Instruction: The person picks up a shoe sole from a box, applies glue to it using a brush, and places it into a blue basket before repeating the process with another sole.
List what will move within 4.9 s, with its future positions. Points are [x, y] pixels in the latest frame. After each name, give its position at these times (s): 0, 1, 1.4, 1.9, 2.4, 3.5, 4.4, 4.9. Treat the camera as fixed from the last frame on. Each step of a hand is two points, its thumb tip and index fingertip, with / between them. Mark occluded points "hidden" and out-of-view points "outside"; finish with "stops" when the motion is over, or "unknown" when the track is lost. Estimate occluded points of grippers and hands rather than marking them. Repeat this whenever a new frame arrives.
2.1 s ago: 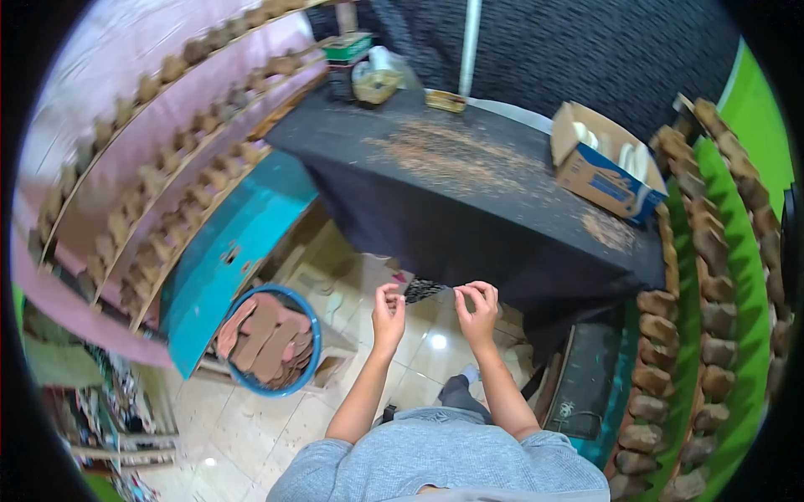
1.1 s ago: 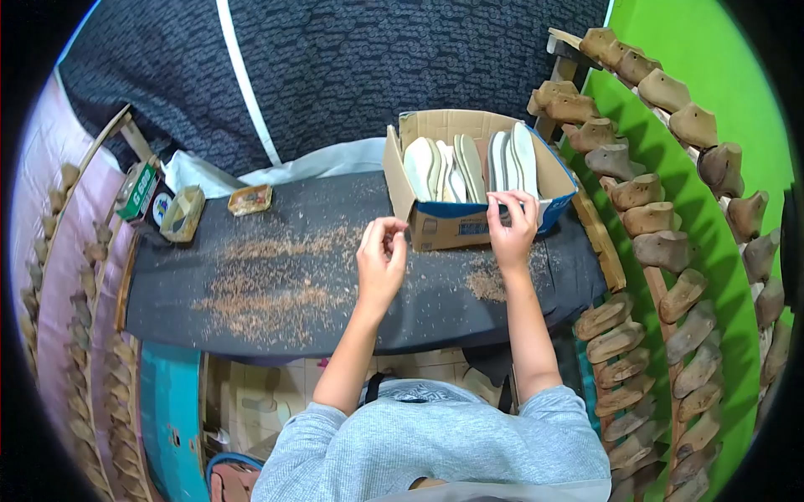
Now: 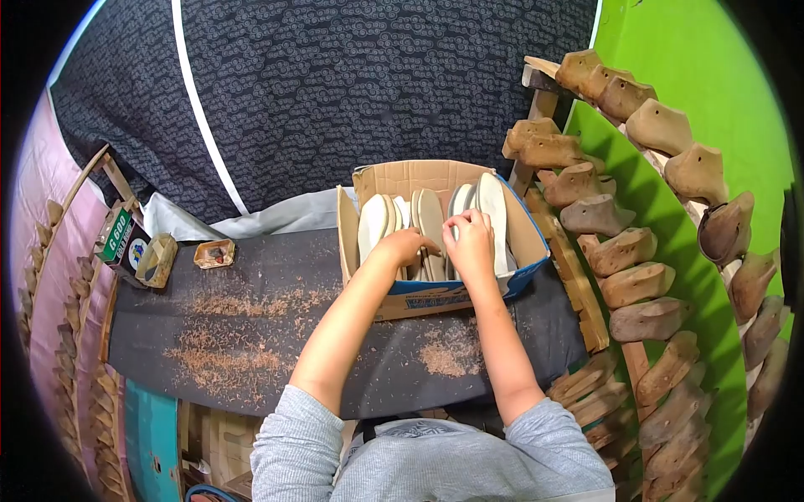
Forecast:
pink shoe sole: [417, 226] [417, 226] [418, 233] [431, 236] [428, 234] [433, 203] [271, 253] [200, 305]
left hand: [409, 262]/[435, 247] [417, 256]/[423, 255] [413, 264]/[426, 255] [410, 267]/[436, 256] [413, 249]/[429, 242] [428, 228]/[442, 195] [256, 298]/[252, 294] [184, 309]/[192, 297]
right hand: [447, 229]/[450, 228] [451, 234]/[453, 232] [451, 235]/[453, 233] [449, 234]/[452, 233] [450, 234]/[452, 234] [439, 226]/[430, 217] [288, 296]/[277, 277] [210, 338]/[209, 318]

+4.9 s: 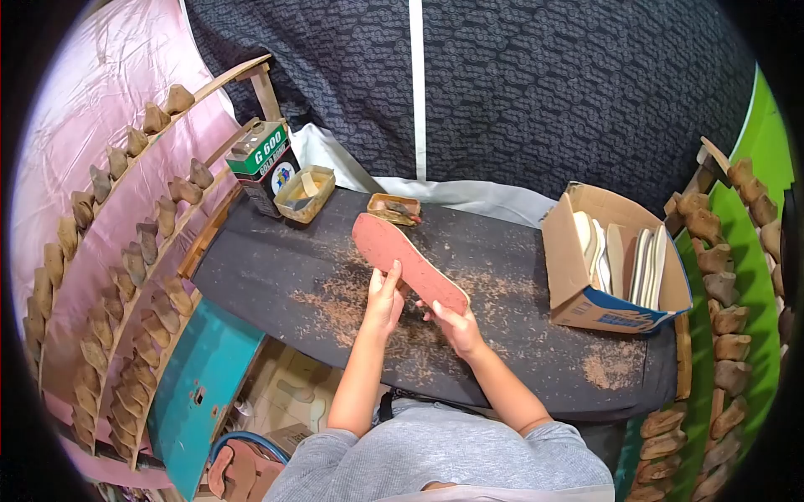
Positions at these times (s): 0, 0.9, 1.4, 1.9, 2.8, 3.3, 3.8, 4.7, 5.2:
pink shoe sole: [407, 262] [311, 267] [310, 265] [312, 263] [326, 259] [315, 268] [320, 273] [366, 276] [365, 279]
glue brush with red handle: [401, 210] [401, 210] [392, 202] [406, 192] [339, 195] [316, 243] [319, 243] [385, 287] [403, 298]
left hand: [395, 262]/[393, 250] [296, 264]/[308, 254] [293, 262]/[321, 251] [291, 260]/[321, 248] [300, 257]/[341, 247] [283, 267]/[319, 251] [288, 272]/[325, 258] [333, 276]/[376, 257] [327, 280]/[368, 254]
right hand: [433, 304]/[428, 280] [411, 231]/[428, 214] [390, 192]/[394, 188] [402, 181]/[409, 180] [340, 222]/[346, 188] [315, 280]/[315, 245] [321, 274]/[318, 250] [409, 318]/[400, 299] [421, 323]/[413, 306]

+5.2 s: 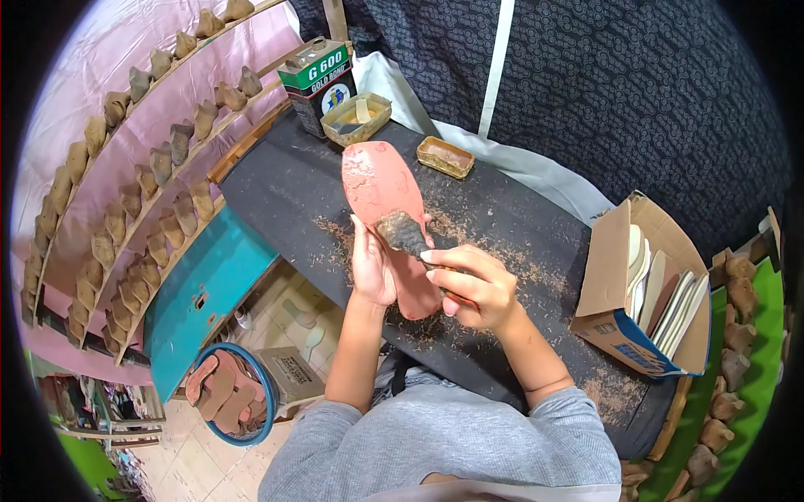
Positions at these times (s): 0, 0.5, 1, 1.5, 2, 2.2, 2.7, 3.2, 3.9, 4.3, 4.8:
pink shoe sole: [391, 223] [365, 209] [352, 211] [387, 231] [374, 240] [383, 249] [392, 247] [374, 242] stops
glue brush with red handle: [426, 257] [429, 268] [434, 295] [443, 273] [410, 271] [402, 253] [402, 229] [433, 240] [412, 214] [411, 237] [424, 231]
left hand: [348, 215]/[402, 197] [326, 211]/[379, 182] [309, 215]/[364, 180] [340, 231]/[396, 207] [330, 236]/[385, 222] [336, 245]/[395, 236] [342, 246]/[401, 231] [332, 242]/[392, 229] [338, 245]/[401, 230] stops
right hand: [436, 293]/[433, 273] [442, 317]/[443, 294] [450, 340]/[448, 313] [455, 289]/[453, 272] [417, 293]/[418, 276] [405, 295]/[412, 261] [415, 270]/[420, 238] [455, 255]/[452, 229] [430, 258]/[433, 230] [430, 260]/[426, 240] [445, 263]/[446, 234]

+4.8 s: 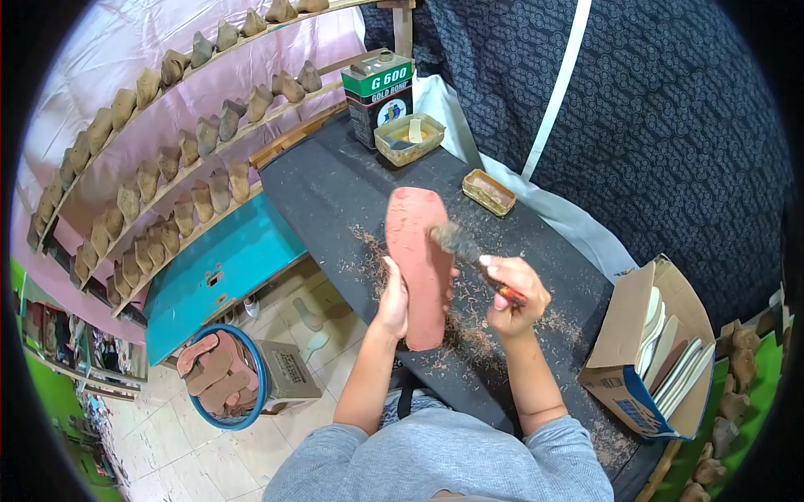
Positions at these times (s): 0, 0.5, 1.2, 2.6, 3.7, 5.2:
pink shoe sole: [420, 264] [420, 252] [431, 259] [403, 227] [417, 230] [447, 260]
glue brush with red handle: [477, 261] [455, 296] [487, 262] [446, 309] [477, 276] [476, 252]
left hand: [381, 255]/[443, 254] [384, 239]/[437, 233] [395, 248]/[447, 247] [366, 218]/[421, 212] [387, 223]/[435, 207] [419, 252]/[465, 251]
right hand: [493, 295]/[495, 268] [462, 320]/[465, 305] [504, 289]/[508, 271] [459, 330]/[459, 314] [496, 293]/[497, 279] [495, 269]/[493, 255]

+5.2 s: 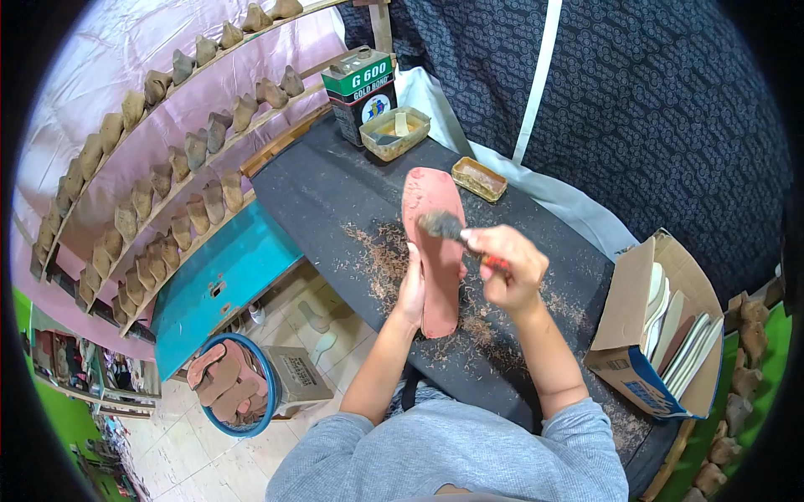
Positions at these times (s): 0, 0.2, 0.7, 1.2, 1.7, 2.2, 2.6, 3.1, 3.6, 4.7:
pink shoe sole: [436, 250] [441, 252] [422, 241] [396, 220] [406, 245] [413, 239] [419, 237] [371, 276] [263, 402] [212, 380]
glue brush with red handle: [464, 240] [468, 210] [464, 272] [471, 310] [491, 178] [490, 188] [483, 182] stops
left hand: [406, 244]/[454, 240] [411, 246]/[455, 240] [392, 234]/[439, 227] [368, 214]/[413, 199] [378, 235]/[415, 219] [387, 235]/[419, 223] [393, 236]/[435, 227] [351, 298]/[333, 265] [248, 436]/[218, 411] [211, 397]/[185, 384]
right hand: [480, 255]/[474, 241] [478, 232]/[481, 215] [481, 289]/[476, 275] [492, 314]/[485, 304] [499, 178]/[500, 170] [492, 195]/[498, 182] [440, 261]/[446, 239] [389, 305]/[394, 279] [278, 428]/[272, 411] [212, 390]/[210, 378]

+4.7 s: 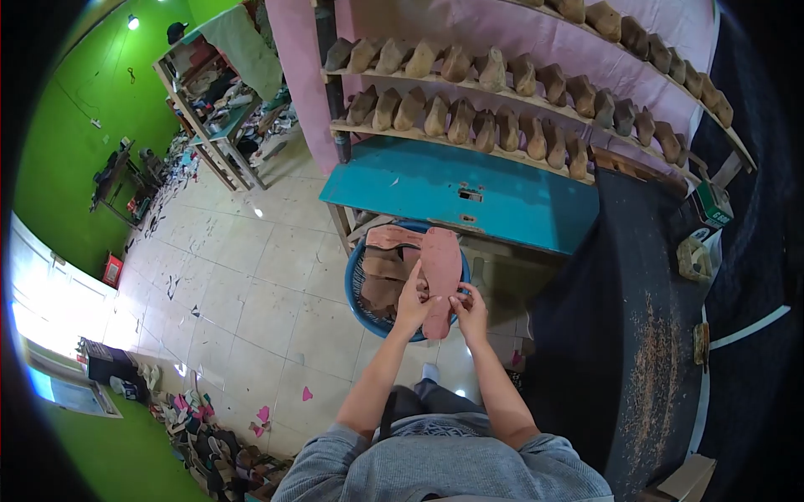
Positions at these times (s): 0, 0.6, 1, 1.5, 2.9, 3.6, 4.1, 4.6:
left hand: [440, 300]/[419, 261] [433, 288]/[422, 262] [429, 285]/[423, 262] [412, 282]/[409, 278] outside unknown
right hand: [451, 296]/[458, 283] [440, 284]/[446, 274] [440, 284]/[446, 275] [479, 286]/[482, 283] outside outside/[682, 498] outside/[668, 497] outside/[669, 493]

